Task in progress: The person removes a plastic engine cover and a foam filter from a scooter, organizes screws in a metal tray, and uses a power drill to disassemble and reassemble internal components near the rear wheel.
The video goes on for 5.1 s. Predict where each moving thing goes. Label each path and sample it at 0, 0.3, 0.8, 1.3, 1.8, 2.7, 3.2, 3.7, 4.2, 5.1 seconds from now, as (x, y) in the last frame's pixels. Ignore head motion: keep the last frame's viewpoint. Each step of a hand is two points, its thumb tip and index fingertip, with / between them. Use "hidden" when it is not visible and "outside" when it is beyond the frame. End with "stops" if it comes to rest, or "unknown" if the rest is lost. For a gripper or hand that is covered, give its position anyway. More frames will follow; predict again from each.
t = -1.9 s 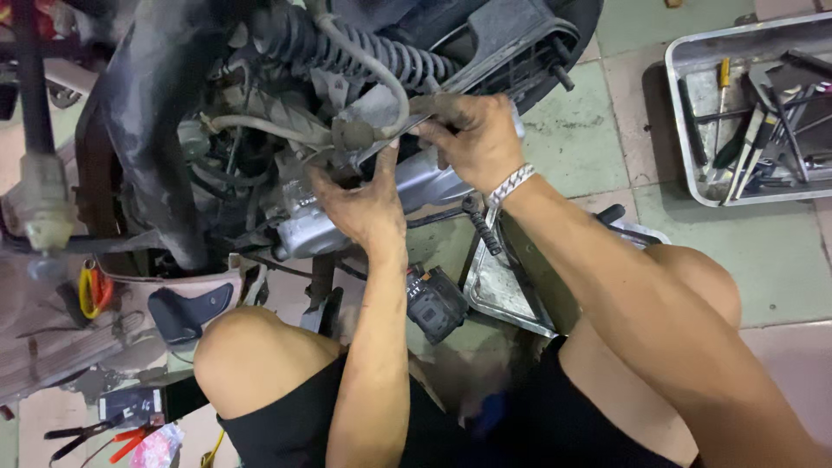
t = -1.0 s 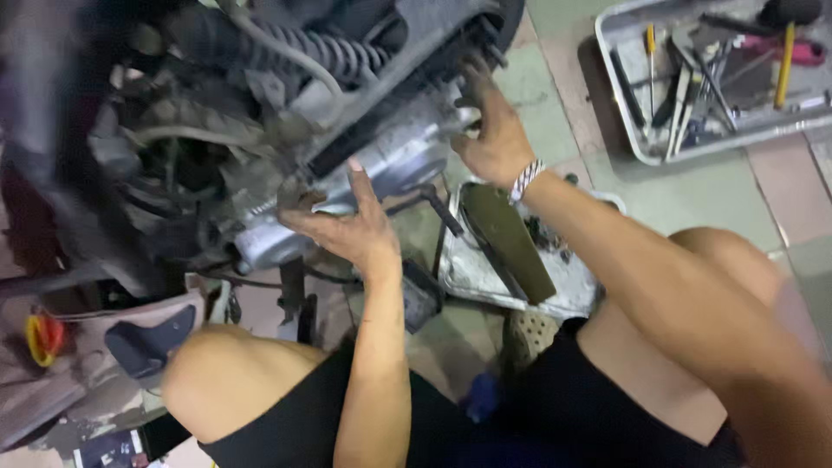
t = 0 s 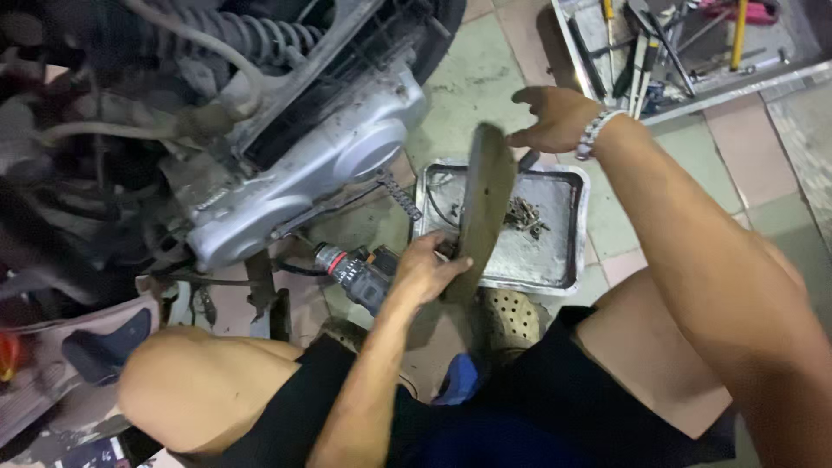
olive foam air filter: (481, 211) (438, 177) (425, 131) (452, 201) (462, 200) (444, 180) (363, 180) (387, 149) (367, 105) (364, 110)
left hand: (470, 264)/(453, 238) (398, 243)/(367, 198) (402, 228)/(383, 218) (458, 232)/(448, 236) (426, 221)/(428, 214) (380, 225)/(312, 161) (340, 199)/(306, 172) (380, 201)/(350, 169) (349, 153)/(323, 110) (338, 154)/(314, 109)
right hand: (507, 142)/(520, 93) (501, 129)/(488, 103) (488, 110)/(487, 51) (452, 219)/(438, 181) (491, 206)/(473, 198) (472, 158)/(469, 151) (429, 193)/(409, 148) (437, 158)/(431, 125) (424, 85)/(425, 76) (426, 57)/(423, 55)

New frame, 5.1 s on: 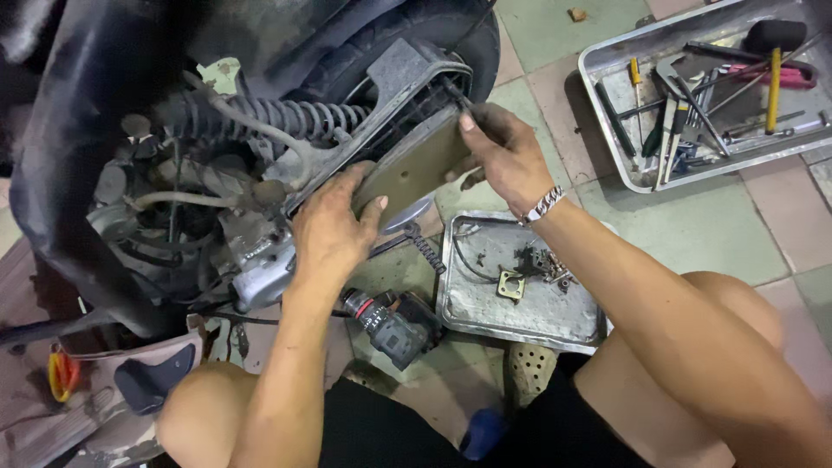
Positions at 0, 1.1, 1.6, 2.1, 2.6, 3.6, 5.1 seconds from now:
olive foam air filter: (413, 166) (406, 147) (341, 208) (359, 209) (393, 150) (406, 136) (362, 179)
left hand: (383, 200)/(366, 161) (387, 172)/(365, 161) (422, 113)/(402, 92) (444, 175)/(421, 134) (385, 182)/(393, 152) (408, 162)/(372, 117) (457, 136)/(425, 97)
right hand: (465, 120)/(461, 117) (455, 104)/(446, 95) (454, 110)/(447, 105) (461, 103)/(454, 103) (490, 88)/(485, 89) (467, 115)/(457, 102) (465, 99)/(458, 92)

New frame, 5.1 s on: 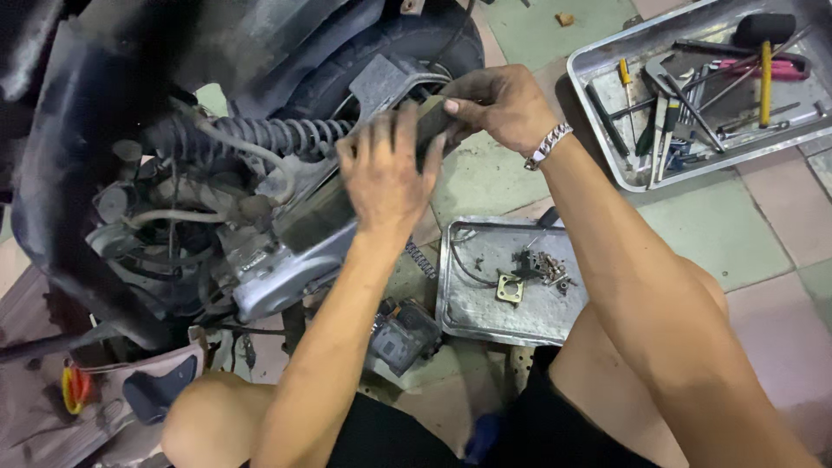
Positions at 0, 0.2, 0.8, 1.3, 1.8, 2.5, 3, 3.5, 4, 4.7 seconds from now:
olive foam air filter: (354, 185) (350, 187) (353, 194) (363, 189) (393, 153) (438, 163) (410, 146) (397, 146) (390, 146) (340, 197)
left hand: (439, 141)/(407, 106) (430, 119)/(410, 102) (418, 125)/(404, 106) (433, 163)/(433, 142) (393, 178)/(384, 147) (464, 213)/(428, 167) (384, 189)/(360, 148) (393, 162)/(374, 149) (407, 141)/(365, 117) (406, 112)/(382, 95)
right hand: (448, 106)/(442, 100) (452, 109)/(442, 100) (473, 119)/(476, 112) (452, 114)/(457, 109) (451, 110)/(487, 98) (487, 126)/(458, 81) (436, 161)/(434, 156) (417, 151)/(416, 147) (415, 146)/(426, 155) (433, 102)/(441, 102)

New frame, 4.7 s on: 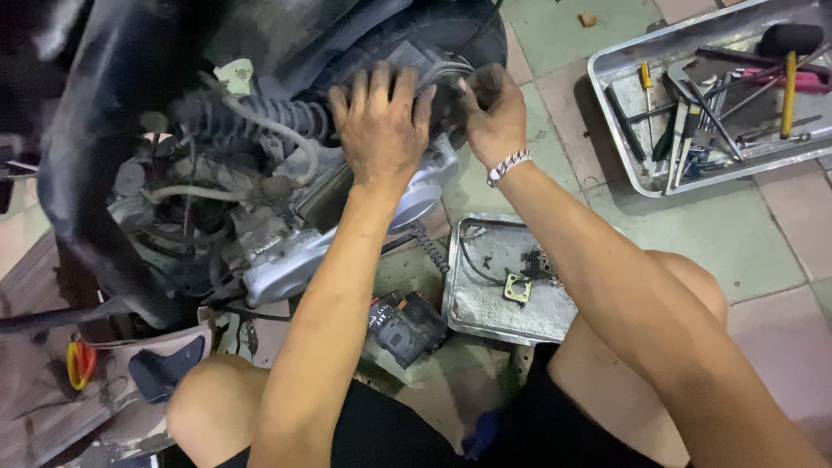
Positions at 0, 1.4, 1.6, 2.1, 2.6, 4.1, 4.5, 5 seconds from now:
olive foam air filter: (358, 175) (334, 194) (332, 201) (330, 194) (326, 201) (362, 174) (372, 159) (376, 162)
left hand: (433, 88)/(409, 69) (351, 225)/(299, 187) (349, 224)/(306, 187) (356, 211)/(313, 191) (338, 231)/(303, 190) (339, 218)/(298, 193) (370, 196)/(319, 177) (371, 194)/(307, 161)
right hand: (458, 81)/(466, 81) (383, 190)/(364, 119) (387, 197)/(370, 118) (375, 199)/(369, 120) (372, 206)/(370, 122) (483, 96)/(499, 78) (405, 200)/(427, 190) (390, 185)/(435, 188)

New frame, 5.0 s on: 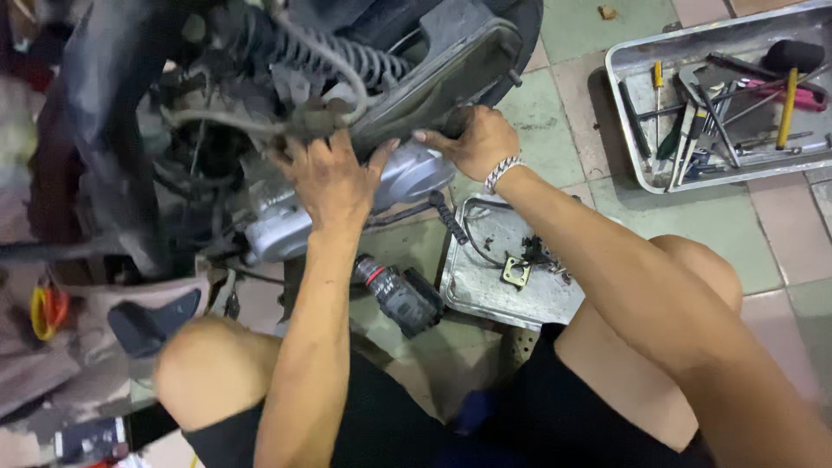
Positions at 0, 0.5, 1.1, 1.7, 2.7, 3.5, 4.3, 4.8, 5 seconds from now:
olive foam air filter: (422, 104) hidden hidden hidden (419, 85) stops
gray plastic air box cover with hose: hidden (198, 426) (323, 376) (288, 415) (362, 342) (469, 217) (442, 133) (453, 118) (452, 105)
cordless power drill: (402, 298) (406, 314) (476, 335) stops
small metal tray with screws: (524, 265) (545, 277) (559, 212) stops
left hand: (395, 145)/(334, 99) (236, 457)/(219, 462) (335, 424)/(292, 418) (244, 446)/(236, 418) (331, 369)/(302, 396) (294, 263)/(287, 244) (284, 227)/(268, 209) (304, 252)/(263, 241) (361, 211)/(321, 164)
right hand: (415, 139)/(458, 148) (405, 359)/(396, 339) (386, 364)/(389, 354) (459, 326)/(463, 319) (430, 384)/(434, 379) (477, 238)/(501, 210) (519, 116)/(490, 119) (486, 93)/(482, 107) (492, 90)/(489, 113)

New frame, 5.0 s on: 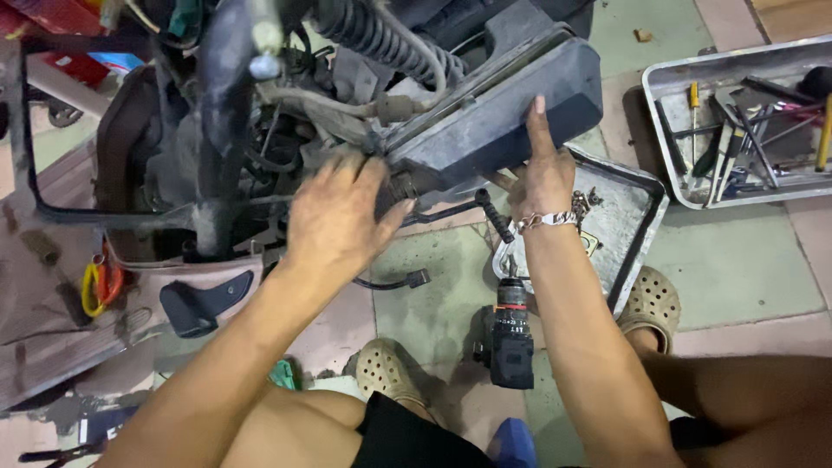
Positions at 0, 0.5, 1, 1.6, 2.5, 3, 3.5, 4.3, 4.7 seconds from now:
gray plastic air box cover with hose: (501, 117) (502, 116) (500, 123) (497, 128) (515, 107) (508, 111) (504, 110) stops
left hand: (412, 206)/(379, 161) (439, 211)/(421, 122) (425, 225)/(394, 145) (415, 223)/(378, 137) (440, 134)/(429, 124) (439, 139)/(427, 121) (433, 195)/(410, 120) (396, 168)/(374, 146) (391, 168)/(383, 147)
right hand: (539, 105)/(531, 131) (532, 103)/(514, 120) (545, 107)/(522, 124) (546, 111)/(526, 130) (511, 113)/(495, 122) (507, 113)/(500, 129) (508, 108)/(502, 128) (515, 118)/(508, 142) (514, 117)/(519, 144)

